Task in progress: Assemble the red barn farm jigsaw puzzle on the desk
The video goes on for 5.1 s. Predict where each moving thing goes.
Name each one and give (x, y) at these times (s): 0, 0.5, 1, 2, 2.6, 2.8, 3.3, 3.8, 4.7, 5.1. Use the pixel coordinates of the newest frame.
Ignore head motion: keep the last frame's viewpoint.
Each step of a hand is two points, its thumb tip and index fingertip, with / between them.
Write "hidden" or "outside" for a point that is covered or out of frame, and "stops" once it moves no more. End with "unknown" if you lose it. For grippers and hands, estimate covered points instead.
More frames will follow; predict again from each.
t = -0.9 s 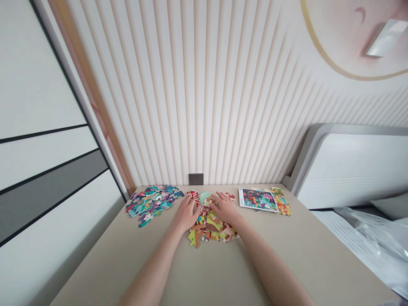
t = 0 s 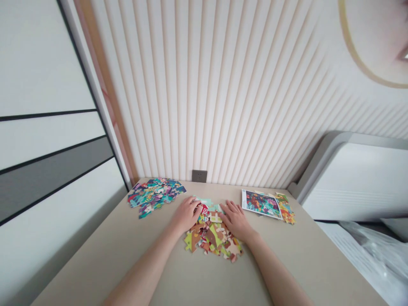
pile of farm puzzle pieces: (212, 233) (214, 235) (214, 244) (218, 244) (216, 250) stops
stack of puzzle picture cards: (261, 204) (261, 204) (261, 204) (261, 204) (263, 201) (262, 195) (221, 204) (217, 199) stops
left hand: (201, 206)/(203, 204) (202, 211)/(205, 203) (205, 220)/(208, 213) (204, 221)/(207, 213) (204, 214)/(206, 209) (201, 207)/(204, 205) (204, 208)/(209, 205) (198, 204)/(204, 202) (201, 206)/(200, 211) (199, 204)/(202, 203)
right hand: (222, 216)/(220, 206) (224, 215)/(221, 206) (220, 224)/(215, 213) (239, 209)/(236, 202) (256, 206)/(253, 199) (259, 200)/(255, 193) (218, 226)/(209, 220) (238, 204)/(231, 204) (235, 209)/(234, 219) (236, 205)/(233, 210)

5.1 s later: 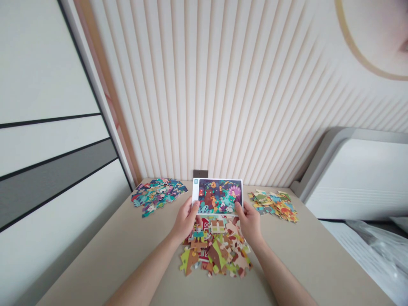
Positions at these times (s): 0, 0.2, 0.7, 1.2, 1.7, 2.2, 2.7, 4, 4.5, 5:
stack of puzzle picture cards: (217, 196) (218, 196) (205, 189) (204, 191) (204, 192) (208, 196) (210, 192) (211, 208) (216, 201) (219, 196)
left hand: (200, 203)/(203, 202) (203, 205)/(203, 199) (193, 197)/(192, 193) (193, 198)/(192, 193) (193, 198)/(193, 192) (196, 200)/(197, 194) (196, 199)/(198, 193) (192, 196)/(191, 200) (191, 198)/(199, 195) (202, 205)/(201, 213)
right hand: (236, 203)/(234, 209) (236, 203)/(235, 210) (233, 207)/(230, 201) (222, 224)/(217, 213) (207, 223)/(203, 210) (207, 231)/(201, 220) (230, 204)/(232, 196) (234, 212)/(229, 209) (239, 202)/(237, 207) (248, 195)/(242, 196)

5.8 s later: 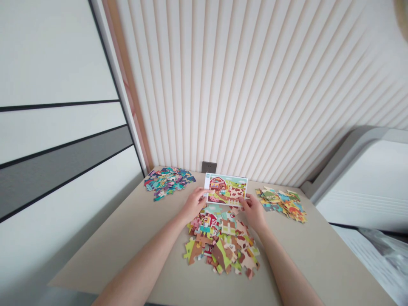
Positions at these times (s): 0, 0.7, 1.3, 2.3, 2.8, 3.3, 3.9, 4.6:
pile of farm puzzle pieces: (221, 241) (221, 241) (221, 241) (221, 241) (221, 241) (221, 241) (221, 241) (232, 242)
stack of puzzle picture cards: (226, 190) (217, 182) (219, 173) stops
left hand: (207, 198)/(213, 190) (201, 190)/(205, 187) (211, 177)/(210, 172) (207, 182)/(208, 176) (206, 180)/(205, 177) (206, 181)/(203, 178) (199, 227)/(209, 209) (221, 234)/(229, 214)
right hand: (241, 197)/(240, 197) (240, 204)/(238, 200) (240, 204)/(238, 200) (240, 204)/(238, 201) (240, 204)/(238, 202) (241, 204)/(239, 202) (239, 216)/(239, 207) (237, 236)/(233, 214)

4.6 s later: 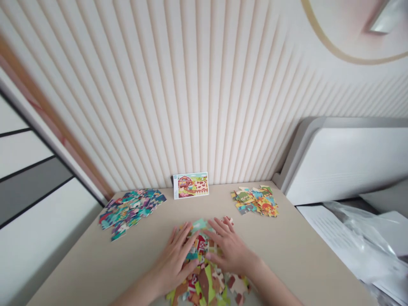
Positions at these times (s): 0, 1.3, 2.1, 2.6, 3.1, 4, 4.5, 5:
pile of farm puzzle pieces: (205, 266) (204, 270) (207, 273) (206, 271) (202, 277) stops
red barn window puzzle piece: hidden hidden hidden hidden (188, 243) (174, 218) stops
left hand: (195, 258)/(200, 233) (184, 240)/(187, 224) (181, 259)/(195, 251) (182, 254)/(192, 247) (187, 253)/(192, 232) (173, 225)/(173, 211) (169, 224)/(172, 220) (167, 224)/(174, 219)
right hand: (208, 259)/(204, 232) (193, 244)/(191, 234) (210, 244)/(209, 234) (211, 225)/(206, 222) (193, 232)/(192, 216) (210, 223)/(205, 218) (210, 224)/(206, 221) (210, 225)/(205, 223)

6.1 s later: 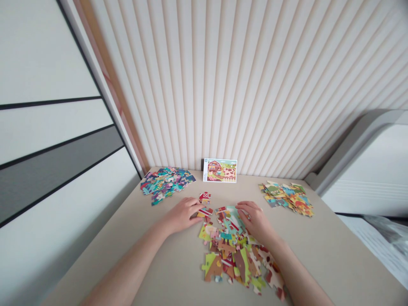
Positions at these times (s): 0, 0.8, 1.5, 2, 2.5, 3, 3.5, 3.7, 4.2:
red white-striped puzzle piece: (205, 213) (202, 211) (197, 213) (194, 217) hidden hidden hidden hidden hidden
mint and red roof puzzle piece: (233, 224) (233, 224) (233, 224) (233, 224) (235, 222) (237, 221) (236, 220) (237, 216) (236, 211)
left hand: (203, 219)/(207, 209) (199, 209)/(209, 203) (195, 209)/(206, 206) (197, 208)/(200, 208) (209, 223)/(214, 222) (200, 207)/(205, 199) stops
right hand: (240, 211)/(234, 209) (239, 212)/(234, 210) (239, 212)/(234, 210) (240, 213)/(235, 210) (235, 228)/(229, 213) (238, 227)/(233, 212) (237, 226)/(231, 207) (239, 219)/(233, 202) (238, 216)/(233, 203)

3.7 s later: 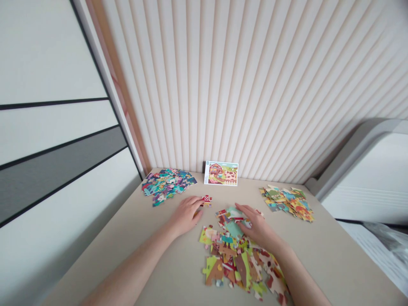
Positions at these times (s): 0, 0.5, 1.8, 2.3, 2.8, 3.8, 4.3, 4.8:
mint and red roof puzzle piece: (238, 218) (237, 214) (208, 192) stops
pale blue sky puzzle piece: hidden hidden hidden hidden (246, 226) (253, 219) (248, 206) (246, 201)
left hand: (201, 211)/(206, 203) (201, 211)/(206, 204) (202, 211)/(204, 212) (203, 213)/(207, 209) (216, 232)/(228, 226) (217, 235)/(224, 231) (217, 234)/(224, 231) (204, 204)/(207, 198)
right hand: (240, 222)/(234, 205) (239, 219)/(234, 206) (212, 196)/(209, 188) (246, 210)/(241, 204) (264, 230)/(256, 223) (251, 215)/(252, 213) (251, 208)/(246, 201) (248, 203)/(248, 196)

